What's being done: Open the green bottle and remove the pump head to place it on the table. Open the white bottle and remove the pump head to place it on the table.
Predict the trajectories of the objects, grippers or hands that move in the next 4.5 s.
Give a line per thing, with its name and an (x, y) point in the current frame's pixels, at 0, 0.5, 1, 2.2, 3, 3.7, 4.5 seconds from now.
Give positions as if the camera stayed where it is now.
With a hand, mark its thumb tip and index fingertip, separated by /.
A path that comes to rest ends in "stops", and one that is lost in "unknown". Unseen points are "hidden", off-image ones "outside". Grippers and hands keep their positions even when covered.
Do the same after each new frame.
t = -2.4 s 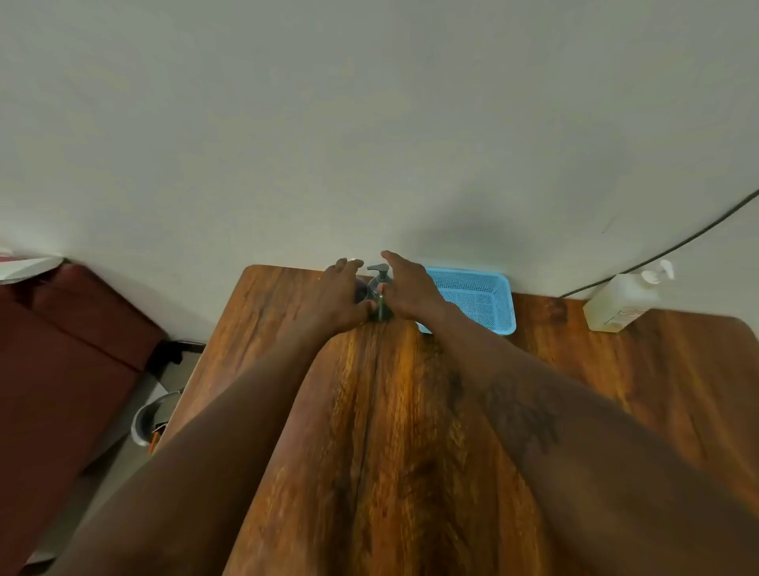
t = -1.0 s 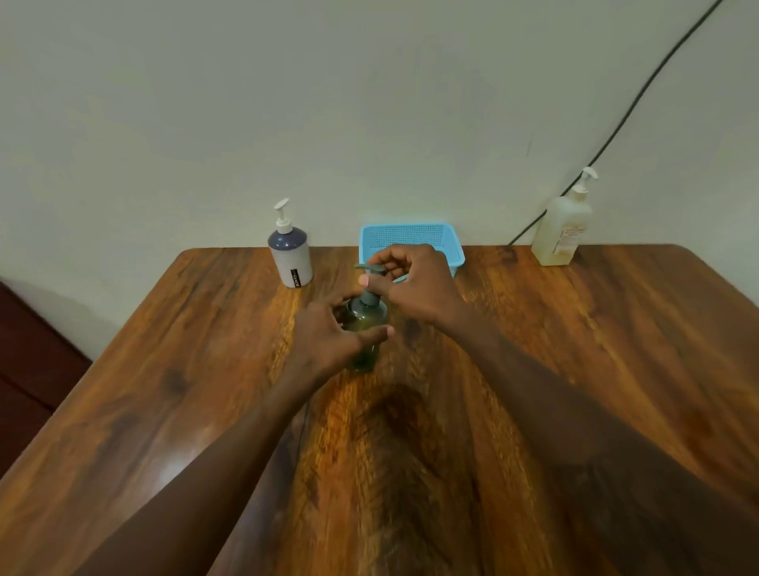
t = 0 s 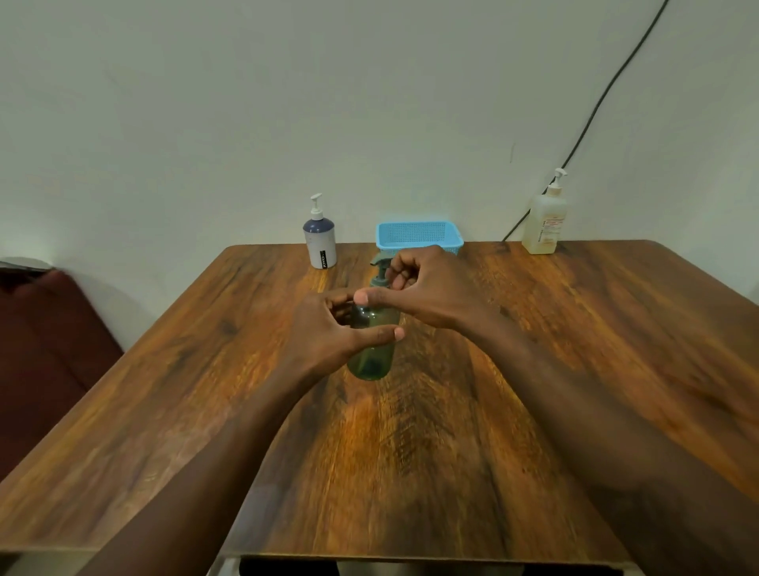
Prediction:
green translucent bottle: (372, 340) (365, 341) (370, 342) (347, 346) (344, 345) (350, 335) (350, 335)
dark green pump head with yellow tube: (381, 278) (375, 282) (378, 289) (419, 300) (396, 353) (388, 361) (388, 361)
left hand: (398, 332)/(384, 301) (390, 335)/(374, 309) (390, 339)/(380, 307) (368, 352)/(341, 309) (366, 374)/(328, 312) (418, 275)/(387, 223) (549, 229)/(531, 195)
right hand: (360, 293)/(387, 287) (355, 295)/(378, 271) (356, 303)/(376, 272) (411, 307)/(414, 281) (386, 356)/(403, 353) (417, 281)/(432, 276) (549, 218)/(565, 222)

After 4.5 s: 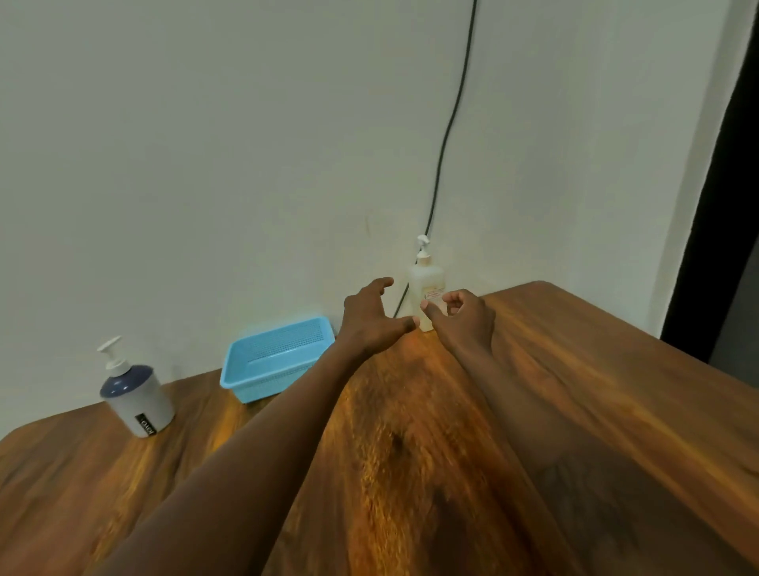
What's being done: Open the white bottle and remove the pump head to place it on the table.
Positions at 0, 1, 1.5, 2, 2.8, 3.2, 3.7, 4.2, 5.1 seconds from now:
white rectangular bottle: (427, 295) (409, 330) (332, 425) (246, 536) (254, 550) (258, 549) (267, 557) (260, 570) (301, 548)
white pump head with tube: (423, 255) (401, 283) (310, 351) (217, 442) (211, 476) (216, 473) (239, 485) (226, 494) (268, 478)
left hand: (422, 319)/(393, 278) (408, 331)/(375, 301) (342, 414)/(307, 368) (255, 539)/(226, 443) (252, 561)/(243, 474) (264, 557)/(243, 458) (277, 560)/(259, 476) (271, 566)/(256, 485) (318, 548)/(301, 459)
right hand: (422, 300)/(443, 298) (390, 333)/(418, 323) (311, 443)/(342, 394) (193, 469)/(242, 409) (179, 503)/(249, 444) (198, 496)/(233, 418) (264, 502)/(253, 408) (235, 494)/(248, 423) (260, 471)/(292, 399)

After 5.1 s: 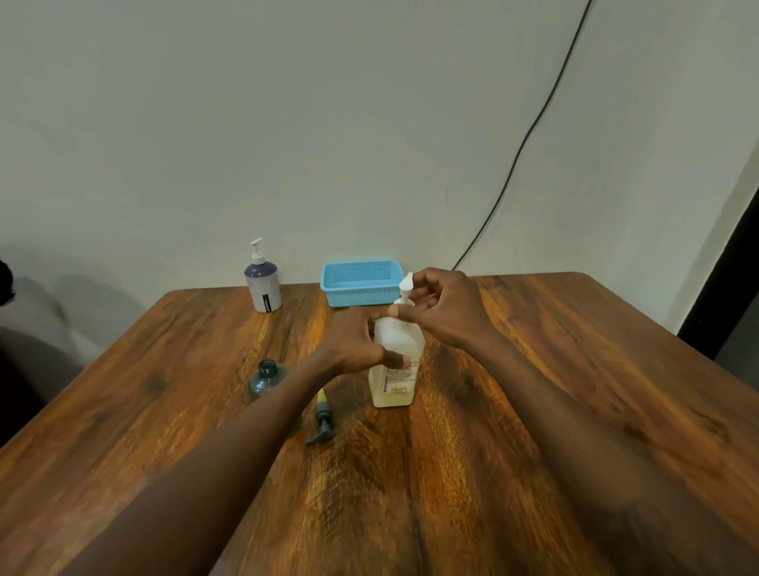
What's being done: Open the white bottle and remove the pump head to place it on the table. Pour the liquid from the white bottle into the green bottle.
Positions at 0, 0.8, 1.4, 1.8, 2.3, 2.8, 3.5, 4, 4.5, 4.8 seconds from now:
green translucent bottle: (273, 392) (273, 392) (273, 392) (273, 392) (273, 392) (273, 392) (285, 375) (311, 367) (321, 367) (325, 367)
white rectangular bottle: (396, 360) (391, 355) (388, 357) (386, 360) (386, 363) (384, 363) (379, 359) (381, 326) (387, 323) (389, 320)
white pump head with tube: (403, 302) (469, 255) (447, 359) (429, 383) (400, 394) stops
left hand: (407, 361)/(400, 318) (397, 359)/(390, 319) (393, 360)/(387, 322) (389, 364)/(383, 323) (379, 355)/(371, 306) (290, 377)/(289, 326) (302, 383)/(289, 342) (330, 377)/(313, 335) (342, 379)/(322, 333) (345, 380)/(324, 332)
right hand: (389, 307)/(405, 279) (466, 249)/(474, 241) (438, 361)/(432, 351) (441, 386)/(428, 386) (415, 350)/(417, 326) (374, 358)/(393, 317) (353, 363)/(386, 315) (354, 346)/(374, 298) (364, 342)/(371, 295) (369, 341)/(373, 292)

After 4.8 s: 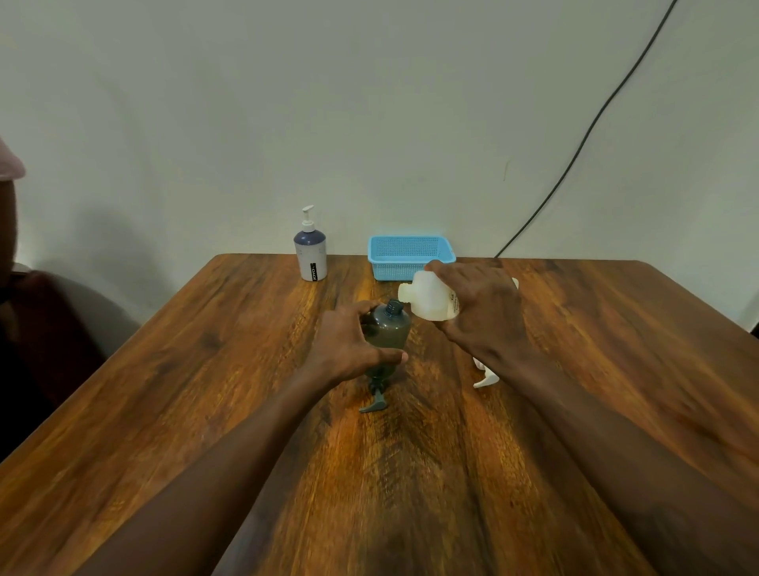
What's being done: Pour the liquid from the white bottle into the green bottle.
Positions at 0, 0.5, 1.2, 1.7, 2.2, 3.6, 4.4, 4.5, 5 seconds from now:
white rectangular bottle: (453, 296) (456, 294) (461, 297) (464, 296) (464, 296) (465, 294) stops
left hand: (405, 353)/(382, 303) (408, 353)/(387, 304) (413, 355)/(393, 307) (414, 356)/(392, 307) (413, 357)/(390, 307) (416, 358)/(393, 308) stops
right hand: (429, 316)/(438, 266) (438, 315)/(441, 264) (442, 315)/(445, 266) (445, 316)/(446, 266) (445, 318)/(446, 266) (447, 313)/(447, 263) stops

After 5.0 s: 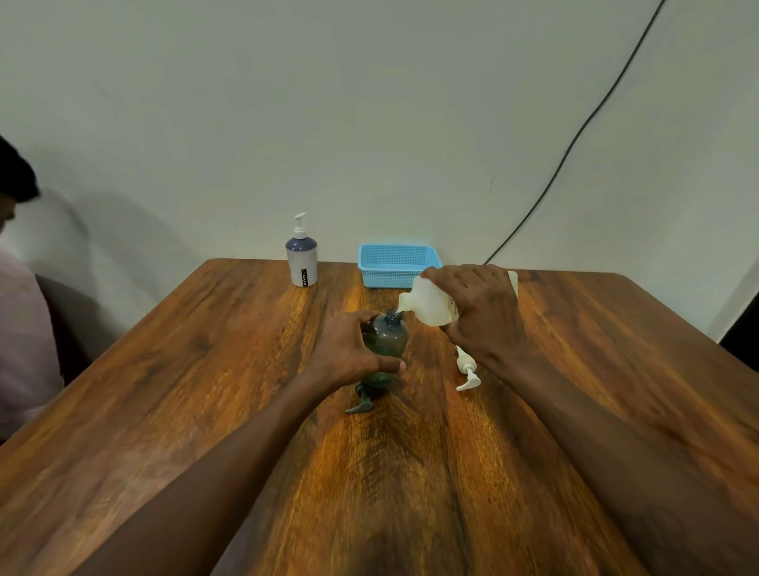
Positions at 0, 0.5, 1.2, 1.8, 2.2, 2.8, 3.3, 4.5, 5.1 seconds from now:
green translucent bottle: (384, 348) (386, 349) (387, 348) (387, 349) (388, 350) (390, 350) (390, 351) (389, 350) (350, 337)
white rectangular bottle: (452, 298) (456, 297) (459, 296) (459, 294) (460, 294) (463, 295) (463, 295) (458, 303) (430, 329)
left hand: (404, 362)/(383, 314) (406, 363)/(389, 316) (407, 362)/(391, 315) (407, 364)/(388, 313) (409, 364)/(392, 315) (411, 365)/(393, 315) (410, 366)/(393, 317) (411, 364)/(392, 315) (372, 346)/(349, 305)
right hand: (437, 318)/(433, 270) (443, 320)/(436, 270) (442, 318)/(438, 268) (444, 319)/(439, 269) (445, 318)/(439, 267) (449, 319)/(439, 268) (448, 320)/(439, 269) (434, 324)/(433, 273) (407, 333)/(436, 287)

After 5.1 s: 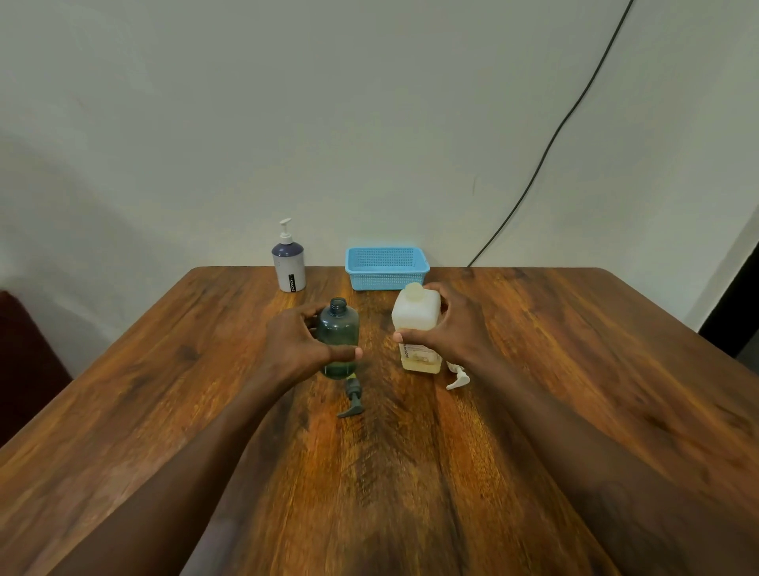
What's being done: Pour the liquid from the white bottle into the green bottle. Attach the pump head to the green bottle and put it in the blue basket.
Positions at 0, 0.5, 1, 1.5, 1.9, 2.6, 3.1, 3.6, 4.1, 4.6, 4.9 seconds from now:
green translucent bottle: (338, 340) (328, 343) (313, 347) (323, 350) (341, 350) (370, 341) (382, 340) (381, 345) (365, 338) (360, 336) (355, 332)
dark green pump head with yellow tube: (352, 388) (352, 388) (355, 392) (383, 292) (401, 256) (376, 285) (390, 284) (393, 288) (373, 289) (364, 287) (356, 286)
left hand: (361, 349)/(337, 308) (348, 353)/(325, 312) (332, 359)/(310, 318) (341, 362)/(320, 319) (361, 361)/(341, 318) (394, 347)/(368, 303) (409, 344)/(382, 299) (408, 347)/(382, 304) (392, 344)/(367, 302) (379, 343)/(362, 297) (380, 335)/(359, 295)
right hand: (395, 334)/(422, 287) (402, 321)/(434, 269) (365, 402)/(336, 390) (377, 302)/(377, 279) (396, 256)/(400, 247) (370, 300)/(379, 282) (379, 291)/(389, 260) (368, 293)/(385, 262) (365, 308)/(374, 253) (356, 308)/(366, 265) (342, 300)/(361, 263)

